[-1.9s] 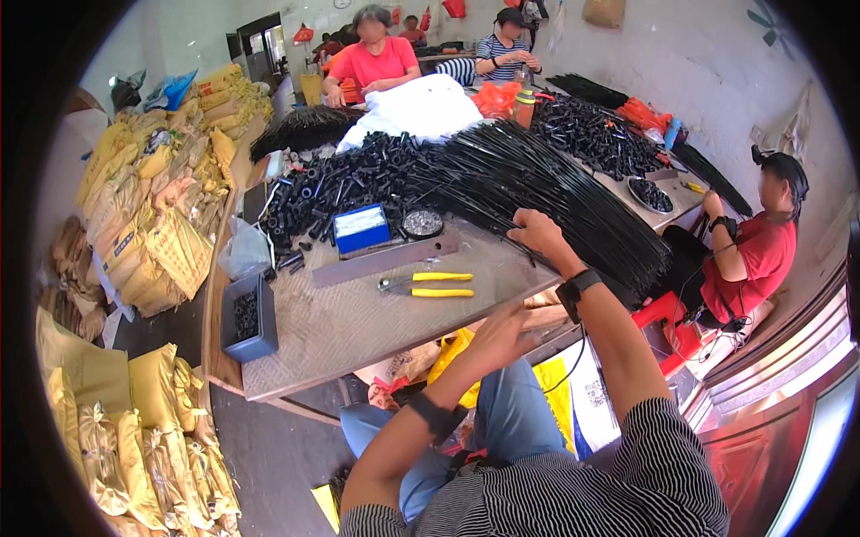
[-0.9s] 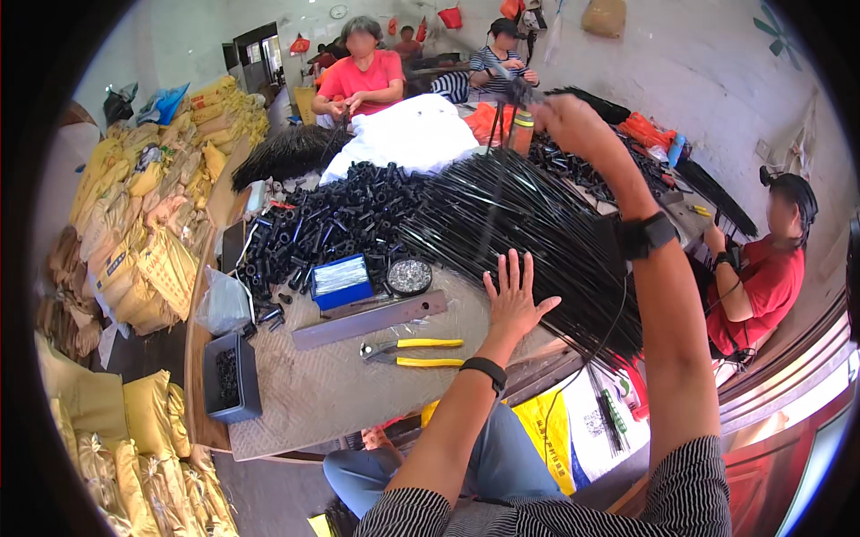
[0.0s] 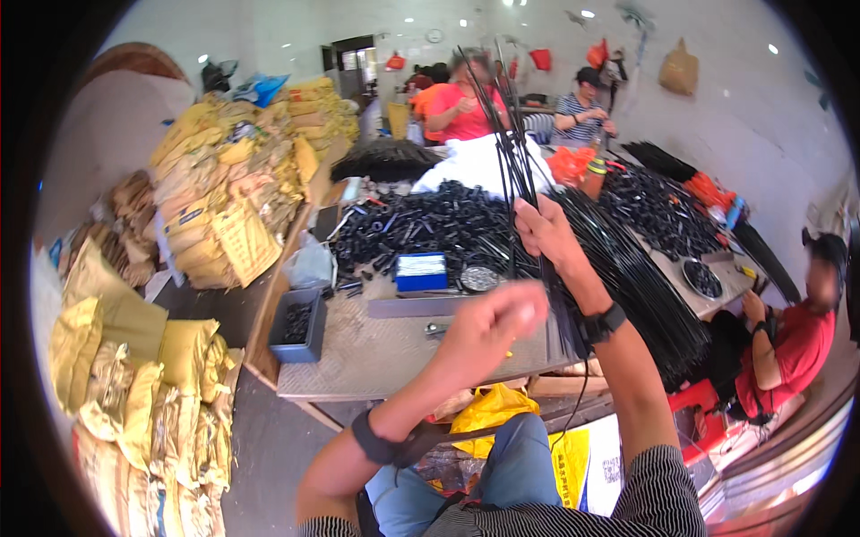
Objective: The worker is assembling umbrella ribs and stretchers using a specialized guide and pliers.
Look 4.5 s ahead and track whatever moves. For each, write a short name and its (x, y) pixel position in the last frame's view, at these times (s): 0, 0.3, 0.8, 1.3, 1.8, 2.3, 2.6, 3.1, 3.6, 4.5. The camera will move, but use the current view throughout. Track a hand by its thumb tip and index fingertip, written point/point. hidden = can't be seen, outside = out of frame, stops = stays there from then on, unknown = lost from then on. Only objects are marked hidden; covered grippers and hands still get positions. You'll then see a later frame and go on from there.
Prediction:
bundle of black umbrella ribs: (535, 222) (485, 245) (449, 294) (405, 276) (417, 278) (459, 286) (444, 290) (450, 286) (452, 284) (456, 304)
left hand: (532, 313)/(540, 289) (482, 237)/(477, 237) (457, 299)/(464, 290) (419, 273)/(424, 275) (424, 269)/(445, 268) (471, 287)/(475, 263) (458, 278)/(478, 280) (477, 303)/(486, 281) (479, 304)/(488, 282) (471, 314)/(483, 294)
right hand: (519, 202)/(518, 217) (487, 272)/(491, 263) (473, 362)/(467, 365) (531, 290)/(534, 289) (527, 284)/(522, 292) (478, 352)/(475, 348) (476, 370)/(463, 359) (477, 328)/(472, 325) (478, 333)/(473, 330) (478, 334)/(477, 331)

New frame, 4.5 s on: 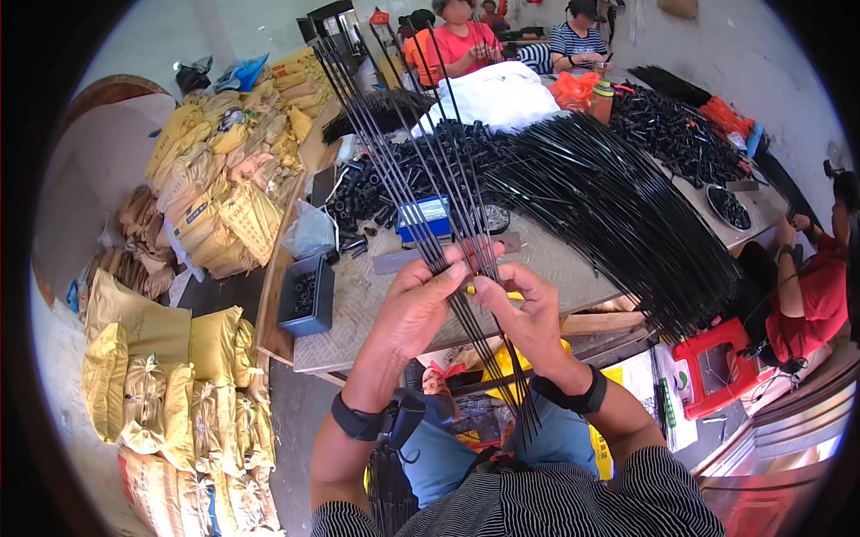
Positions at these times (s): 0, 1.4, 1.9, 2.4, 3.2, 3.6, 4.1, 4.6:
bundle of black umbrella ribs: (450, 255) (385, 262) (427, 281) (405, 349) (419, 338) (427, 318) (430, 309) (432, 313)
left hand: (465, 265)/(480, 240) (411, 262)/(410, 237) (388, 352)/(381, 324) (409, 361)/(423, 351) (419, 371)/(417, 311) (445, 362)/(446, 317) (439, 360)/(449, 310) (449, 354)/(442, 303)
right hand: (479, 286)/(479, 283) (552, 227)/(555, 216) (451, 321)/(440, 334) (440, 399)/(429, 410) (437, 393)/(431, 399) (472, 374)/(471, 358) (496, 265)/(498, 257) (426, 214)/(425, 212)

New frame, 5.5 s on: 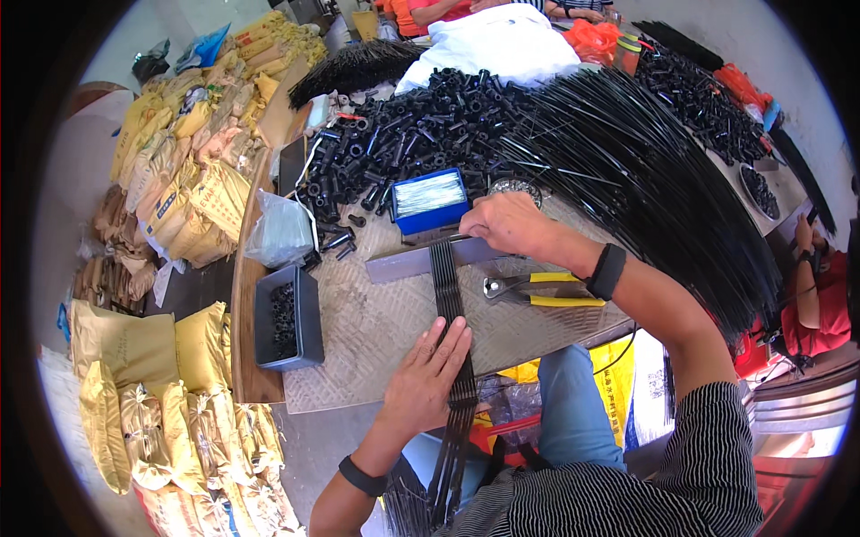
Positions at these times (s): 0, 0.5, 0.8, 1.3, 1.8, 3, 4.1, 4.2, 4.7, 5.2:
thin silver wire: (437, 240) (429, 243) (424, 246) (417, 251) (424, 252) (435, 251) (441, 246) (440, 246) (439, 246) (433, 249)

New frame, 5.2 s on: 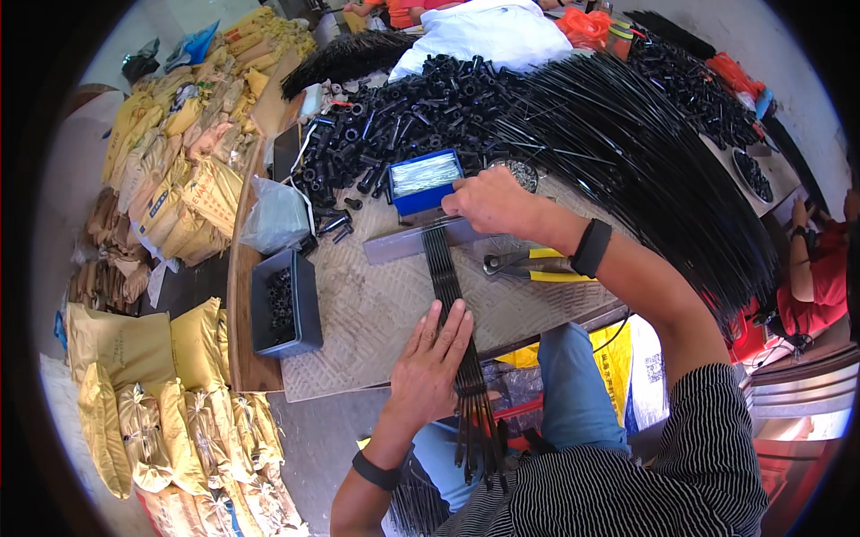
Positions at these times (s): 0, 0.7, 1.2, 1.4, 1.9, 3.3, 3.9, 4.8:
bundle of black umbrella ribs: (460, 336) (460, 331) (460, 332) (463, 330) (464, 314) (455, 355) (450, 361) (448, 363)
thin silver wire: hidden hidden hidden hidden (416, 140) (480, 347) (484, 380) (437, 414)
left hand: (488, 385)/(469, 316) (493, 390)/(472, 316) (490, 389)/(472, 315) (484, 386)/(473, 313) (459, 350)/(472, 299) (477, 362)/(483, 324) (476, 384)/(485, 351) (485, 417)/(472, 360)
right hand: (469, 210)/(462, 211) (460, 210)/(457, 210) (471, 206)/(469, 205) (446, 196)/(445, 194) (434, 155)/(423, 147) (536, 332)/(501, 345) (534, 375)/(515, 370) (503, 422)/(457, 402)

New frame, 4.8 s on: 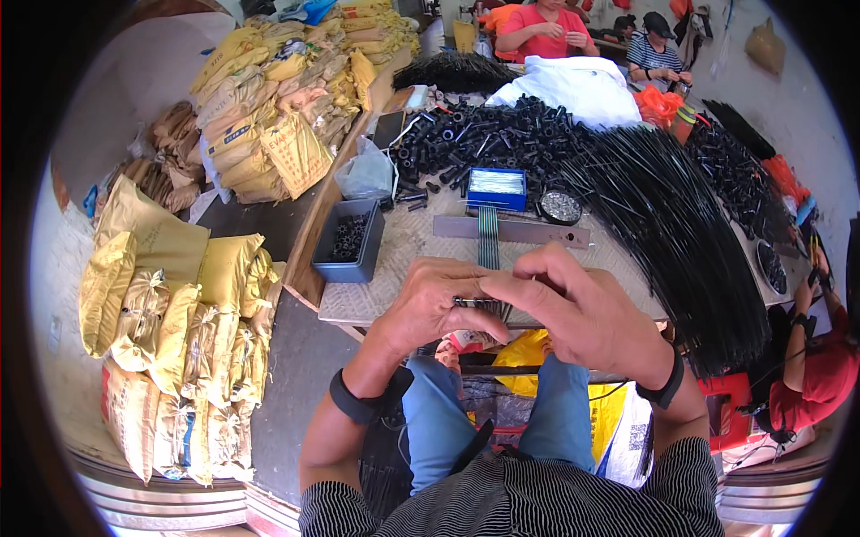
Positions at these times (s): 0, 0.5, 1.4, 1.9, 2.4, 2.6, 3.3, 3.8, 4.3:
bundle of black umbrella ribs: (486, 289) (489, 289) (494, 261) (499, 316) (564, 414) (474, 331) (491, 362) (500, 391) (504, 421)
thin silver wire: (477, 299) (478, 301) (469, 295) hidden hidden hidden hidden (504, 389) (497, 350)
left hand: (499, 343)/(504, 291) (498, 340)/(500, 290) (501, 330)/(498, 288) (504, 342)/(522, 298) (500, 383)/(475, 361) (444, 333)/(422, 295) (503, 429)/(509, 413) (505, 396)/(525, 399) (503, 360)/(519, 358)
right hand: (518, 327)/(496, 288) (516, 332)/(504, 291) (502, 316)/(496, 286) (537, 401)/(526, 395) (773, 503)/(766, 494) (583, 440)/(574, 414) (495, 424)/(486, 415) (520, 423)/(499, 400) (535, 341)/(531, 329)

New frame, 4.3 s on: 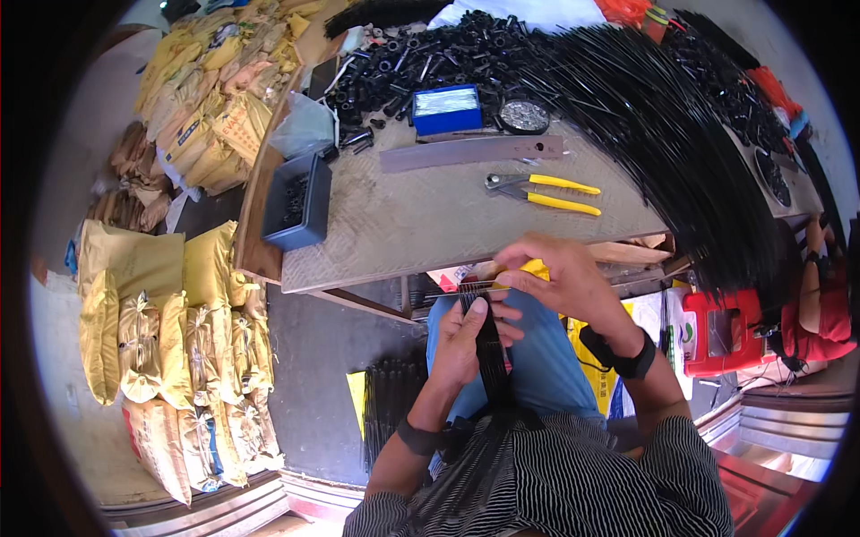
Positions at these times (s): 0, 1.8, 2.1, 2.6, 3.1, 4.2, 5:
bundle of black umbrella ribs: (492, 369) (470, 358) (474, 372) (495, 395) (516, 401) (507, 407) (502, 400)
thin silver wire: (468, 290) hidden hidden (487, 295) (517, 301) (513, 305) (504, 300)
small black plastic umbrella notch: (378, 124) (378, 124) (335, 149) (480, 272) (504, 284) (486, 300) (471, 294)
black plastic umbrella runner: hidden (362, 117) (345, 137) (507, 233) (520, 243) (486, 265) (511, 282)
left hand: (478, 300)/(498, 294) (473, 303)/(488, 301) (475, 312)/(488, 313) (470, 307)/(484, 306) (501, 326)/(496, 320) (498, 329)/(487, 314) (484, 326)/(474, 309)
right hand: (507, 274)/(501, 261) (363, 134)/(355, 127) (343, 158)/(339, 149) (482, 256)/(478, 251) (496, 266)/(494, 262) (460, 288)/(479, 283) (484, 278)/(482, 282)

